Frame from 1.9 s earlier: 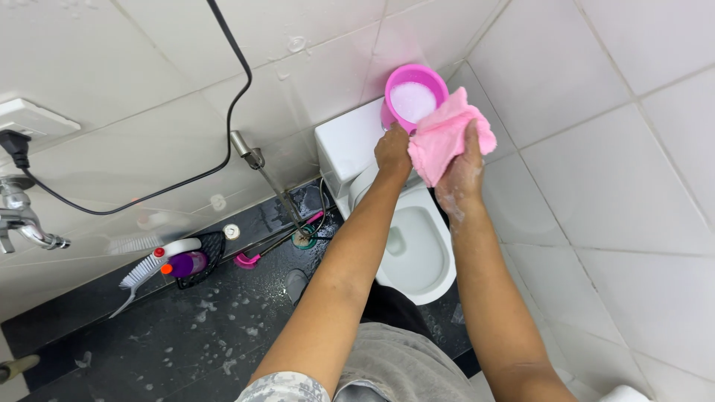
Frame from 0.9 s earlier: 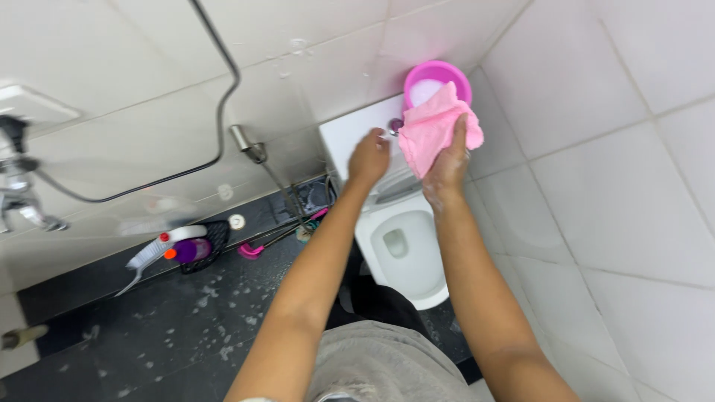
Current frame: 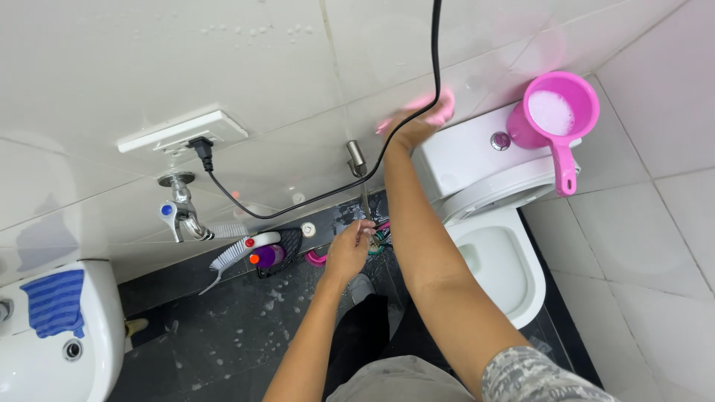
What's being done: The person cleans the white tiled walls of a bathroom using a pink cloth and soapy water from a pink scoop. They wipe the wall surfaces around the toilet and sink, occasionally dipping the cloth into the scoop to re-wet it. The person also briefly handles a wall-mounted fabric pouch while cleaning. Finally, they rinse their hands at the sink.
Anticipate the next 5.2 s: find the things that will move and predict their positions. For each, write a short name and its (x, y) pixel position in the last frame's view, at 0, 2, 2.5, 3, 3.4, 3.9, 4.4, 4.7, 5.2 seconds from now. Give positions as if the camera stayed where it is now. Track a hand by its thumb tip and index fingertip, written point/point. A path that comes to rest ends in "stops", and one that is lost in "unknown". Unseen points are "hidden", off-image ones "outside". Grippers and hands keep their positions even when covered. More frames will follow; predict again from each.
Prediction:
pink cloth: (430, 108) (368, 137) (328, 141) (325, 304) (332, 284) (349, 270) (352, 270) (352, 263) (372, 269)
metal bidet sprayer with hose: (355, 156) (355, 156) (355, 156) (355, 156) (355, 156) (355, 156) (404, 228) (400, 235) (372, 289)
left hand: (367, 230)/(371, 226) (330, 267)/(335, 261) (285, 289)/(291, 282) (331, 297)/(331, 287) (340, 295)/(336, 294) (354, 276)/(351, 272) (356, 276)/(355, 271) (357, 270)/(357, 264) (373, 270)/(380, 267)
right hand: (430, 99)/(429, 104) (331, 122)/(330, 138) (330, 138)/(359, 126) (342, 295)/(338, 283) (364, 301)/(360, 296) (379, 259)/(380, 256) (407, 224)/(408, 226) (406, 231)/(405, 230) (370, 297)/(368, 288)

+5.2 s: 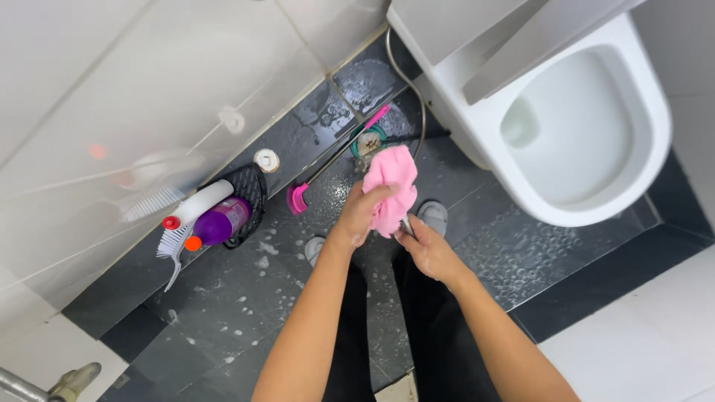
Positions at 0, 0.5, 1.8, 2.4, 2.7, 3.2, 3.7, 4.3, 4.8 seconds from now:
pink cloth: (391, 188) (344, 168) (291, 70) outside outside (262, 8) outside (311, 111) outside
metal bidet sprayer with hose: (406, 227) outside outside stops
left hand: (393, 189)/(404, 181) (365, 185)/(358, 148) (263, 100)/(297, 66) (154, 171)/(191, 129) (182, 202)/(215, 167) (192, 217)/(220, 188) (264, 190)/(276, 168) (286, 186)/(286, 161) (103, 313)/(88, 286)
right hand: (401, 235)/(394, 222) (382, 81)/(384, 54) (292, 93)/(304, 39) outside outside outside outside (292, 41)/(275, 69) outside

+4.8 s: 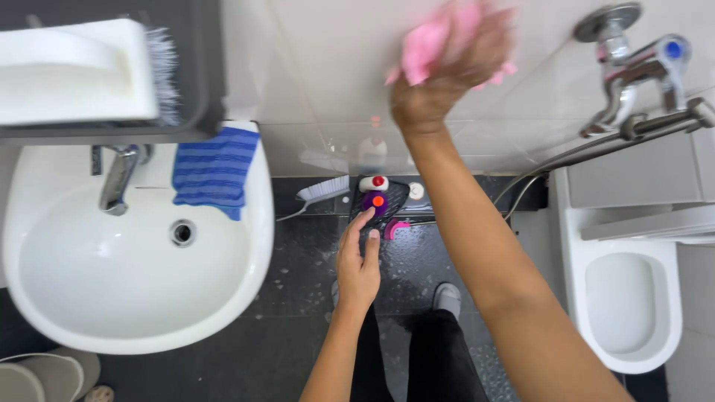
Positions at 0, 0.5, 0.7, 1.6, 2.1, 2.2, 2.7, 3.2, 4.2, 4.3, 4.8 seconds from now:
pink cloth: (447, 45) (310, 28) (453, 44) (390, 175) (448, 159) (449, 133) (456, 130) (417, 140) (430, 143) (468, 145) (497, 147)
left hand: (376, 229)/(372, 208) (315, 227)/(315, 206) (314, 226)/(314, 206) (391, 169)/(383, 158) (401, 167)/(394, 152) (380, 171)/(376, 159) (330, 216)/(330, 199) (320, 222)/(319, 207) (359, 224)/(359, 209) (368, 225)/(369, 208) (400, 217)/(400, 200)
right hand: (403, 50)/(444, 21) (280, 42)/(269, 1) (454, 52)/(457, 58) (405, 186)/(389, 180) (463, 149)/(450, 142) (460, 133)/(452, 126) (424, 124)/(439, 118) (396, 153)/(396, 136) (439, 139)/(451, 129) (457, 150)/(471, 140) (488, 149)/(496, 139)

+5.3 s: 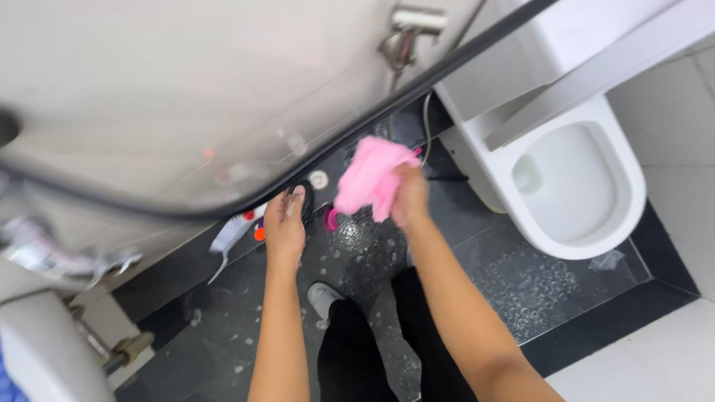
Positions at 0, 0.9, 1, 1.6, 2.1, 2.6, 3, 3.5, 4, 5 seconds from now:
pink cloth: (372, 176) (412, 63) (418, 40) (409, 83) (387, 326) (496, 324) (704, 170) outside outside hidden
left hand: (305, 194)/(300, 176) (344, 210)/(344, 196) (343, 214)/(344, 201) (340, 233)/(342, 217) (401, 332)/(380, 289) (486, 298)/(468, 256) (653, 197)/(639, 115) (605, 117)/(560, 71) (527, 209)/(488, 184) outside
right hand: (393, 169)/(394, 160) (427, 54)/(393, 63) (413, 50)/(387, 54) (424, 63)/(417, 63) (412, 325)/(384, 312) (494, 294)/(489, 242) (674, 138)/(650, 117) outside (659, 52)/(646, 54) (146, 394)/(153, 377)

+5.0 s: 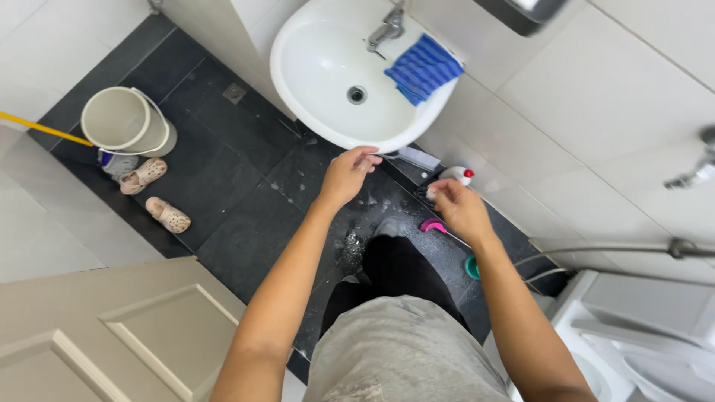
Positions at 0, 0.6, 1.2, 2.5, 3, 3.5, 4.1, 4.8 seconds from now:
chrome sink faucet lever: (390, 16) outside outside outside outside stops
left hand: (370, 158)/(377, 150) (378, 83)/(380, 76) (394, 63)/(399, 69) (395, 53)/(396, 60) (396, 46)/(401, 49) (380, 35)/(397, 49) (399, 43)/(405, 57) (401, 46)/(404, 54)
right hand: (432, 195)/(431, 191) (405, 8)/(416, 26) outside/(433, 3) outside (403, 42)/(392, 42) (376, 30)/(371, 42) (394, 47)/(396, 51) (393, 28)/(393, 35)

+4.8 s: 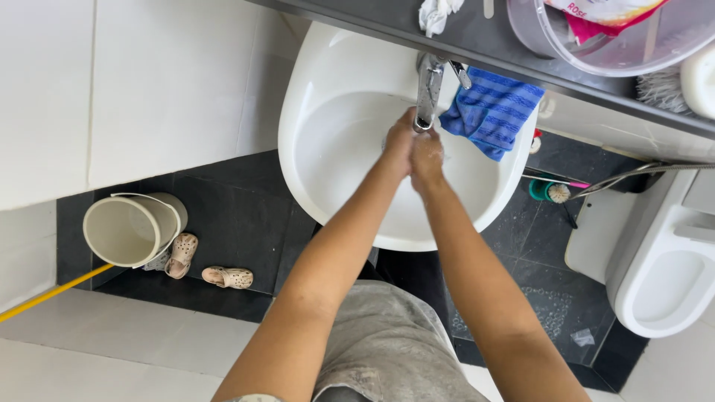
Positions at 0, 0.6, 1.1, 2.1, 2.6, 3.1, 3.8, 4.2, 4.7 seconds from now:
blue striped cloth: (493, 112) (493, 112) (493, 112) (490, 112) (436, 117) (417, 105) (429, 129) (409, 106) (412, 116)
left hand: (415, 109)/(421, 114) (406, 102)/(424, 108) (399, 118)/(404, 115) (409, 119)/(415, 126) (420, 123)/(430, 124) (413, 115)/(409, 103) (419, 117)/(414, 119) (398, 116)/(393, 108) (403, 111)/(424, 116)
right hand: (408, 114)/(407, 114) (405, 110)/(410, 113) (410, 111)/(397, 107) (473, 125)/(485, 113) (426, 123)/(421, 120) (421, 114)/(405, 118) (427, 114)/(409, 112) (401, 101)/(392, 107) (403, 132)/(407, 124)

